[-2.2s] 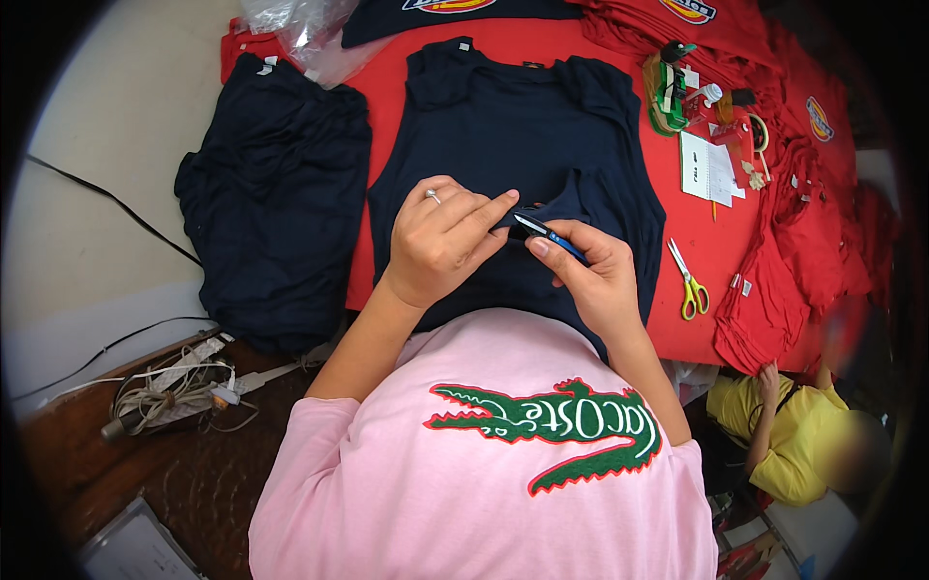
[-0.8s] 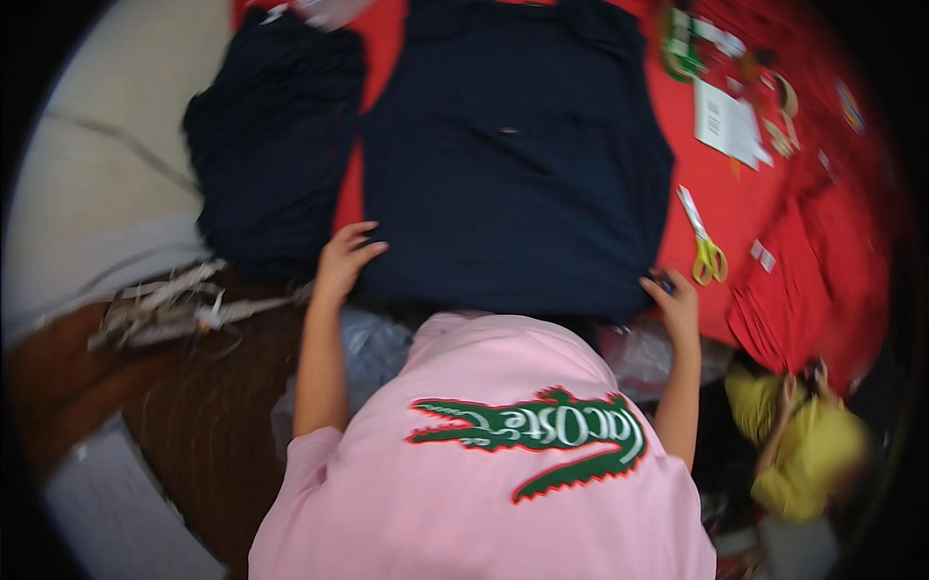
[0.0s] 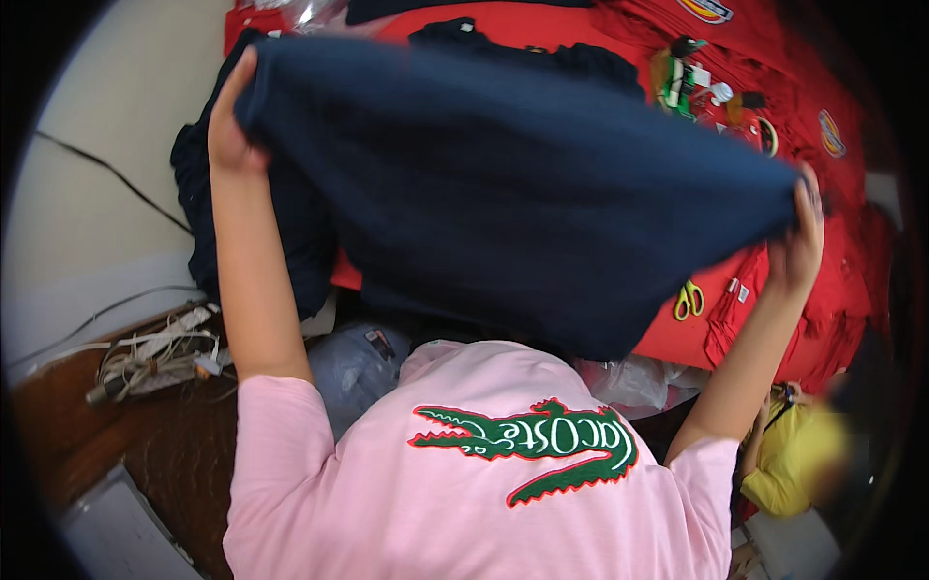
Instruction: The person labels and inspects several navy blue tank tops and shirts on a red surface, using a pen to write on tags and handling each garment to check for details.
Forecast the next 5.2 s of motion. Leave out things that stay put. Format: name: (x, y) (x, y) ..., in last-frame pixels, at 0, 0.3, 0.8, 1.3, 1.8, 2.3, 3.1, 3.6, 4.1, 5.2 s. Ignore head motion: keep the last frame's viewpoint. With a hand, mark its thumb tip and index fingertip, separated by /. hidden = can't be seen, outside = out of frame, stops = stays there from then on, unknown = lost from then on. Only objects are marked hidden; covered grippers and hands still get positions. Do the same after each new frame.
navy Dickies tank top: (501, 188) (526, 137) (517, 148) (507, 174) (510, 206) (515, 153) (505, 153) (502, 143) (519, 150) (518, 173)
blue thread snips: (810, 196) (723, 179) (659, 275) (662, 280) (665, 285) (665, 285) (665, 285) (665, 285) (665, 285) (663, 270)
left hand: (241, 71)/(276, 50) (395, 64)/(387, 51) (370, 225)/(372, 198) (338, 250)/(343, 239) (360, 284)/(362, 261) (366, 192)/(363, 182) (447, 221)/(426, 172) (472, 241)/(471, 221) (470, 240)/(469, 234) (450, 266)/(447, 264)
right hand: (792, 190)/(788, 169) (703, 169)/(712, 155) (639, 276)/(657, 255) (662, 288)/(655, 277) (638, 323)/(639, 306) (677, 240)/(680, 228) (589, 240)/(603, 209) (539, 199)/(541, 188) (517, 253)/(521, 238) (666, 272)/(671, 263)

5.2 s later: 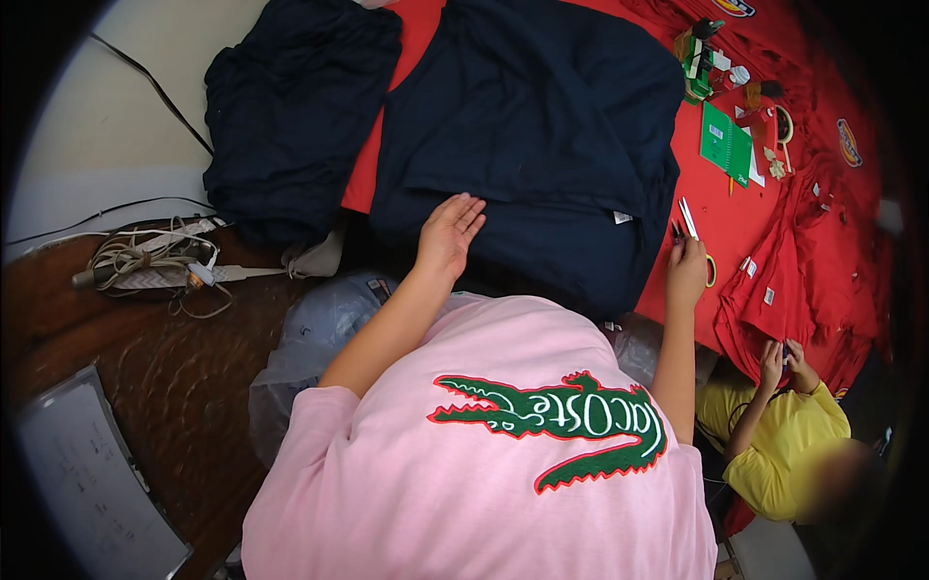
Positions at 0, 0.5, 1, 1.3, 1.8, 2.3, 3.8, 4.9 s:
blue thread snips: (678, 235) (521, 184) (513, 186) (554, 179) (524, 181) (536, 177) (538, 195) (684, 274)
left hand: (464, 198)/(462, 197) (482, 186)/(467, 187) (485, 184)/(473, 180) (487, 181)/(477, 179) (490, 182)/(478, 178) (494, 181)/(481, 179) (506, 191)/(491, 183) (461, 204)/(446, 180)
right hand: (681, 239)/(687, 231) (514, 196)/(520, 190) (507, 189)/(507, 196) (535, 183)/(538, 184) (517, 191)/(525, 189) (539, 181)/(537, 188) (528, 189)/(533, 208) (614, 192)/(614, 181)

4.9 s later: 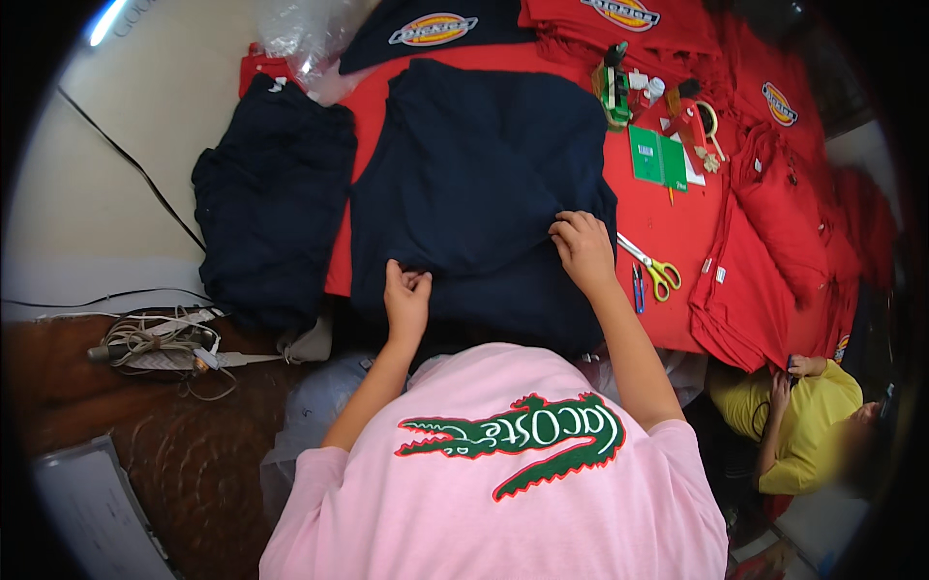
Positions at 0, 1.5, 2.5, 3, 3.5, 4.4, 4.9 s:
navy Dickies tank top: (486, 181) (464, 216) outside outside outside (464, 206) (470, 256)
left hand: (428, 277)/(412, 258) (389, 232)/(403, 145) (116, 161)/(109, 133) unknown
right hand: (559, 237)/(557, 227) (524, 187)/(519, 176) (829, 146)/(852, 134) unknown

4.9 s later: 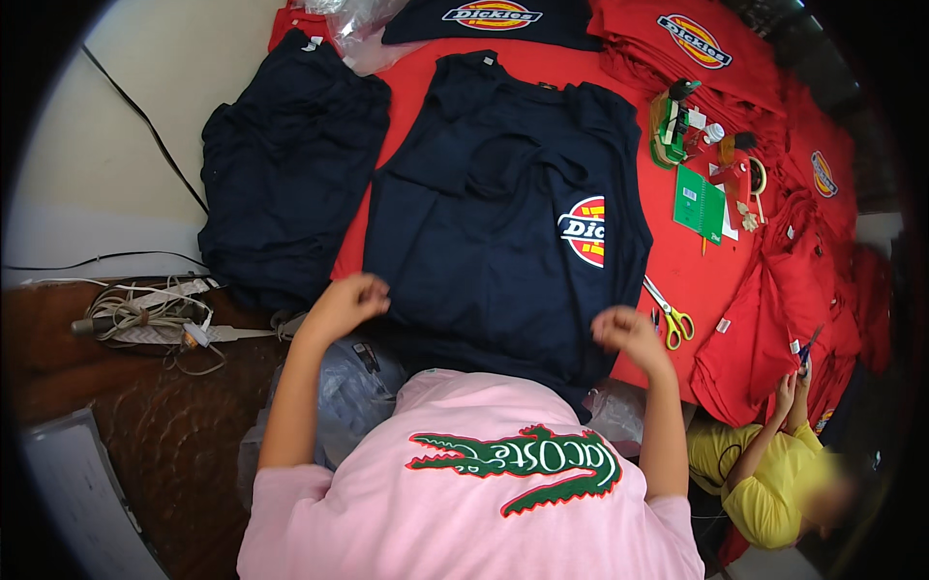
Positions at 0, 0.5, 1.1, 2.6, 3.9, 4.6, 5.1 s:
navy Dickies tank top: (493, 268) (485, 257) (453, 247) (515, 325) outside (559, 477) (539, 459)
left hand: (381, 307)/(377, 297) (447, 150)/(444, 136) (404, 157)/(427, 135) (484, 251)/(499, 125) (262, 566)/(154, 560) (466, 422)/(505, 395) (459, 441)/(479, 380)
right hand: (598, 338)/(595, 328) (503, 216)/(497, 211) (480, 177)/(478, 137) (625, 318)/(632, 300) outside/(772, 578) (637, 514)/(686, 450) (637, 449)/(659, 420)

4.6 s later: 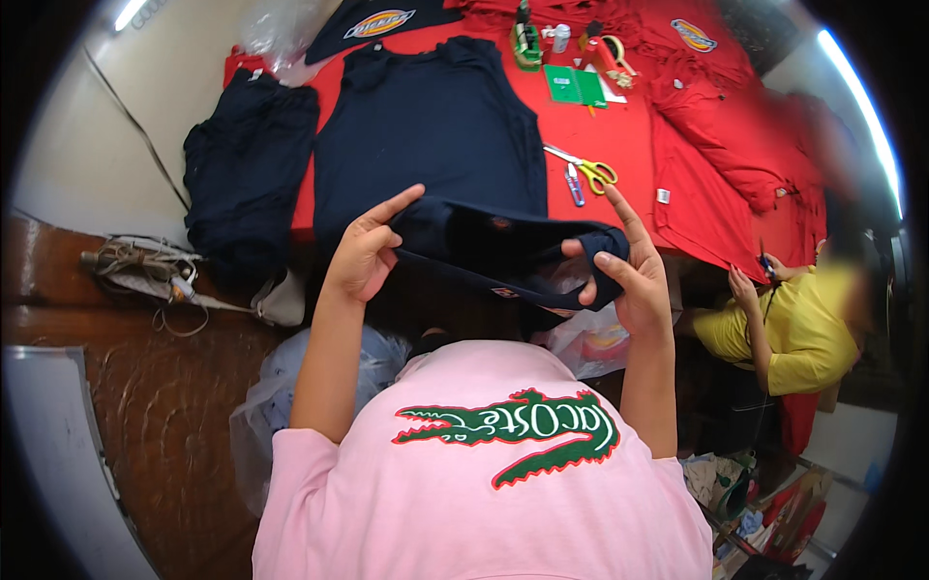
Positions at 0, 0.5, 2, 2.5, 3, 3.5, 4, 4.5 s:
navy Dickies tank top: (501, 258) (481, 263) (462, 254) (422, 188) (405, 147) (393, 127) (405, 167) (408, 173)
left hand: (398, 239)/(421, 201) (382, 223)/(391, 184) (308, 221)/(336, 228) (291, 157)/(344, 152) (277, 117)/(334, 118) (263, 114)/(326, 103) (294, 130)/(348, 126) (357, 148)/(340, 138)
right hand: (604, 262)/(614, 189) (590, 246)/(593, 209) (607, 223)/(600, 196) (565, 145)/(557, 116) (540, 112)/(541, 91) (526, 78)/(545, 61) (499, 118)/(511, 96) (454, 138)/(449, 114)

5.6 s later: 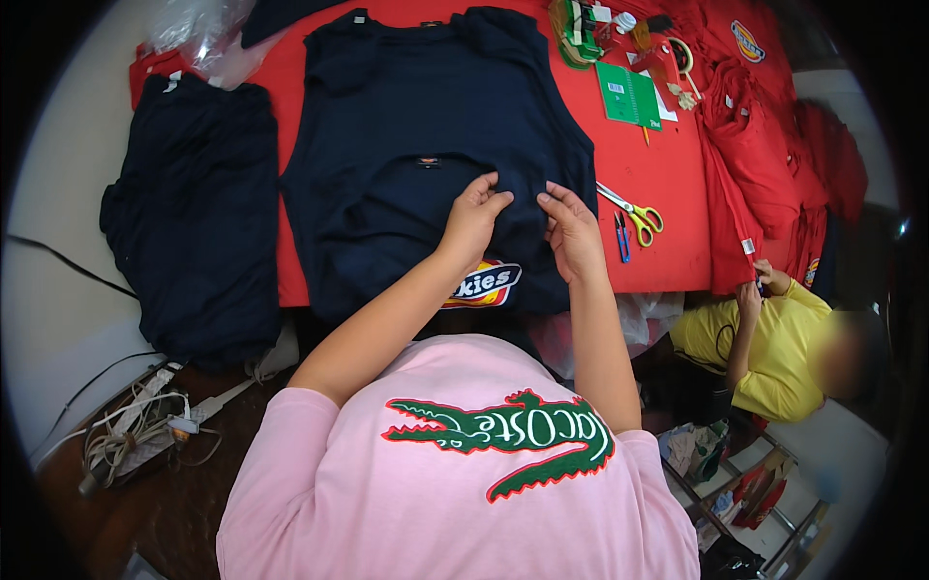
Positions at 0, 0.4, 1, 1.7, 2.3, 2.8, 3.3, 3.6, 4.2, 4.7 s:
navy Dickies tank top: (436, 239) (427, 250) (462, 245) (465, 257) (564, 412) (585, 422) (590, 376) (555, 363) (530, 322) (455, 203)
left hand: (509, 194)/(511, 180) (498, 231)/(513, 210) (455, 251)/(454, 221) (381, 333)/(379, 323) (227, 498)/(216, 501) (319, 485)/(309, 460) (357, 384)/(348, 361) (374, 408)/(374, 394) (302, 334)/(301, 328) (314, 163)/(318, 160)
right hand: (549, 193)/(544, 188) (515, 183)/(500, 199) (555, 198)/(567, 208) (527, 164)/(510, 164) (797, 458)/(808, 437) (828, 399)/(847, 388) (829, 360)/(852, 349) (817, 336)/(826, 317) (829, 264)/(842, 250) (603, 100)/(603, 85)

